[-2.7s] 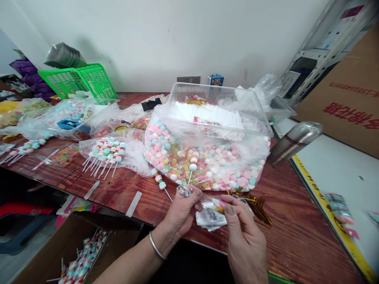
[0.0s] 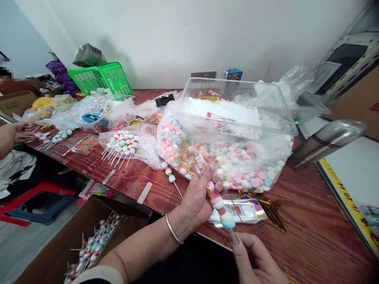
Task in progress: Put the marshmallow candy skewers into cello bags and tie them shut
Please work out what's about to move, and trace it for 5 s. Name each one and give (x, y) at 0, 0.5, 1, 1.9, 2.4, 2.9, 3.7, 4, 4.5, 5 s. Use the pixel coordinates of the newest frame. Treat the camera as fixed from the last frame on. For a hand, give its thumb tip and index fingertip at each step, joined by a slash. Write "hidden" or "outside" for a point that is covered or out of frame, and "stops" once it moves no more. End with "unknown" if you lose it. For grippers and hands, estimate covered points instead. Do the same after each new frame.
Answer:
marshmallow candy skewer: hidden (220, 203) (225, 194) (220, 196) (225, 193) (223, 189) (223, 190) (240, 194) (232, 177) (259, 205)
printed clear cello bag: (205, 174) (209, 176) (220, 187) (217, 191) (222, 191) (219, 187) (218, 188) (231, 191) (222, 178) (250, 205)
gold twist tie: hidden hidden hidden hidden hidden hidden hidden hidden (275, 224) (307, 236)
left hand: (210, 165)/(211, 174) (215, 165)/(214, 175) (232, 185)/(232, 198) (218, 173)/(221, 185) (233, 187)/(235, 201) (236, 202)/(246, 203) (235, 199)/(242, 198) (238, 210)/(247, 213) (224, 192)/(227, 198) (227, 201)/(239, 206)

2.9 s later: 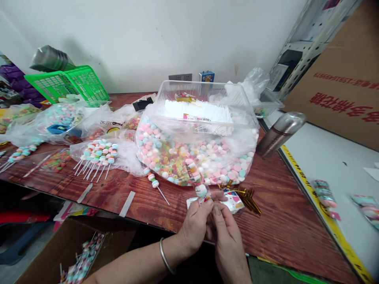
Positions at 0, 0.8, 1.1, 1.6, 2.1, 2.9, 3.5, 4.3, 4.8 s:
marshmallow candy skewer: (200, 188) (199, 188) (210, 191) (200, 175) (227, 199) (234, 190) (234, 191) (216, 223) (130, 239)
printed clear cello bag: (199, 185) (198, 187) (208, 188) (200, 177) (227, 199) (234, 190) (234, 191) (216, 223) (130, 239)
gold twist tie: hidden hidden hidden (251, 211) (275, 217) (223, 203) (221, 201) (237, 209) hidden
left hand: (214, 198)/(223, 197) (212, 195)/(219, 193) (215, 205)/(224, 207) (203, 190)/(206, 195) (207, 198)/(218, 201) (225, 199)/(223, 200) (218, 201)/(227, 196) (208, 195)/(227, 206) unknown
right hand: (214, 208)/(207, 202) (211, 210)/(204, 206) (216, 211)/(210, 222) (258, 217)/(252, 213) (272, 219)/(269, 220) (226, 206)/(224, 207) (226, 207)/(221, 208) (236, 213)/(233, 209) (180, 211)/(178, 208)

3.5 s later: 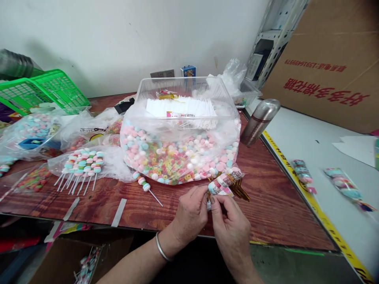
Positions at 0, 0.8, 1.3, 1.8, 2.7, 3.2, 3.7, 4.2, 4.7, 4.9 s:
marshmallow candy skewer: (220, 183) (203, 219) (122, 251) (77, 269) hidden hidden hidden hidden hidden hidden
printed clear cello bag: (220, 183) (203, 219) (122, 251) (77, 269) hidden hidden hidden hidden hidden hidden
gold twist tie: (209, 195) (221, 201) hidden hidden hidden hidden hidden hidden hidden hidden
printed clear cello bag: hidden hidden hidden hidden (199, 197) (199, 204) (193, 202) (185, 196) (187, 203) (182, 201)
banded stack of cello bags: (218, 195) (218, 195) (218, 195) (218, 195) (195, 202) (202, 202) (191, 211) stops
left hand: (206, 196)/(214, 189) (191, 193)/(212, 200) unknown
right hand: (213, 200)/(210, 202) (222, 205)/(219, 201) (169, 213)/(168, 210) (191, 203)/(194, 203) (201, 195)/(199, 201) (204, 206)/(199, 202) (214, 201)/(211, 194) (197, 200)/(200, 198) (199, 206)/(199, 215) (204, 212)/(206, 199)

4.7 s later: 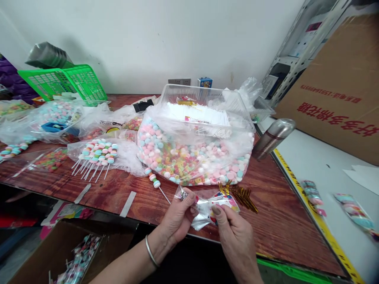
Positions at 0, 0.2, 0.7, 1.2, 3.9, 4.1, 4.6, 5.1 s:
marshmallow candy skewer: (155, 180) (155, 180) (155, 180) (154, 180) (192, 205) (192, 204) (192, 202) (192, 196)
printed clear cello bag: (201, 203) (195, 201) (195, 202) (110, 185) (176, 184) (176, 183) (181, 183) (187, 184)
left hand: (195, 193)/(190, 197) (187, 188)/(183, 192) (197, 196)/(196, 200) (114, 178)/(110, 182) (179, 172)/(180, 176) (178, 171)/(180, 176) (186, 173)/(185, 177) (193, 177)/(197, 181)
right hand: (215, 207)/(213, 217) (221, 213)/(223, 202) (209, 212)/(205, 206) (166, 195)/(165, 195) (210, 233)/(206, 225) (207, 229)/(206, 223) (207, 229)/(204, 224) (203, 216)/(202, 228)

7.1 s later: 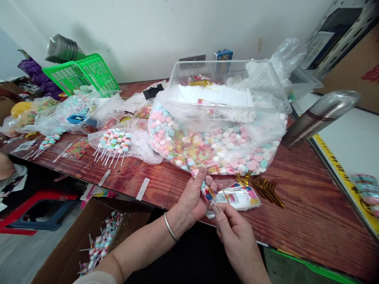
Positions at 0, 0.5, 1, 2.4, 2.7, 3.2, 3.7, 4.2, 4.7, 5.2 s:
marshmallow candy skewer: (203, 185) (206, 176) (213, 176) (227, 172) (245, 180) (245, 179) (238, 171) (252, 178) (243, 173) (257, 200)
printed clear cello bag: (203, 185) (205, 174) (212, 174) (227, 172) (245, 180) (245, 179) (240, 169) (253, 178) (245, 172) (257, 200)
gold twist tie: hidden hidden hidden (266, 189) (248, 190) (233, 189) (233, 189) (233, 188) (230, 186) (233, 190)
left hand: (207, 168)/(210, 175) (221, 179)/(232, 180) (225, 186)/(231, 185) (210, 177)/(214, 185) (225, 184)/(231, 185) (228, 187)/(236, 182) (234, 182)/(232, 181) (232, 190)/(238, 185) (230, 184)/(236, 179) (236, 192)/(245, 192)
right hand: (213, 205)/(210, 214) (219, 203)/(222, 186) (224, 200)/(219, 192) (284, 191)/(280, 194) (256, 194)/(253, 205) (238, 193)/(234, 202) (230, 190)/(231, 181) (235, 189)/(234, 196) (233, 190)/(229, 193) (238, 192)/(237, 197)

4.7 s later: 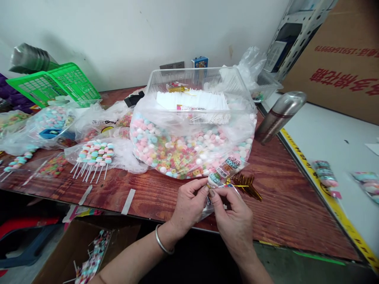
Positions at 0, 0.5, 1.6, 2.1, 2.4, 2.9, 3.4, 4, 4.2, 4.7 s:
marshmallow candy skewer: (221, 174) (233, 199) (222, 230) (93, 249) hidden hidden hidden hidden hidden hidden
printed clear cello bag: (222, 173) (233, 199) (223, 230) (93, 249) hidden hidden hidden hidden hidden hidden
gold twist tie: (210, 188) (212, 193) (201, 227) hidden hidden hidden hidden hidden hidden hidden
left hand: (210, 186)/(216, 180) (214, 194)/(222, 193) (212, 240)/(221, 228) (97, 245)/(83, 254) (165, 219)/(167, 218) (221, 212)/(216, 183) (217, 212)/(218, 184) (218, 210)/(217, 183) stops

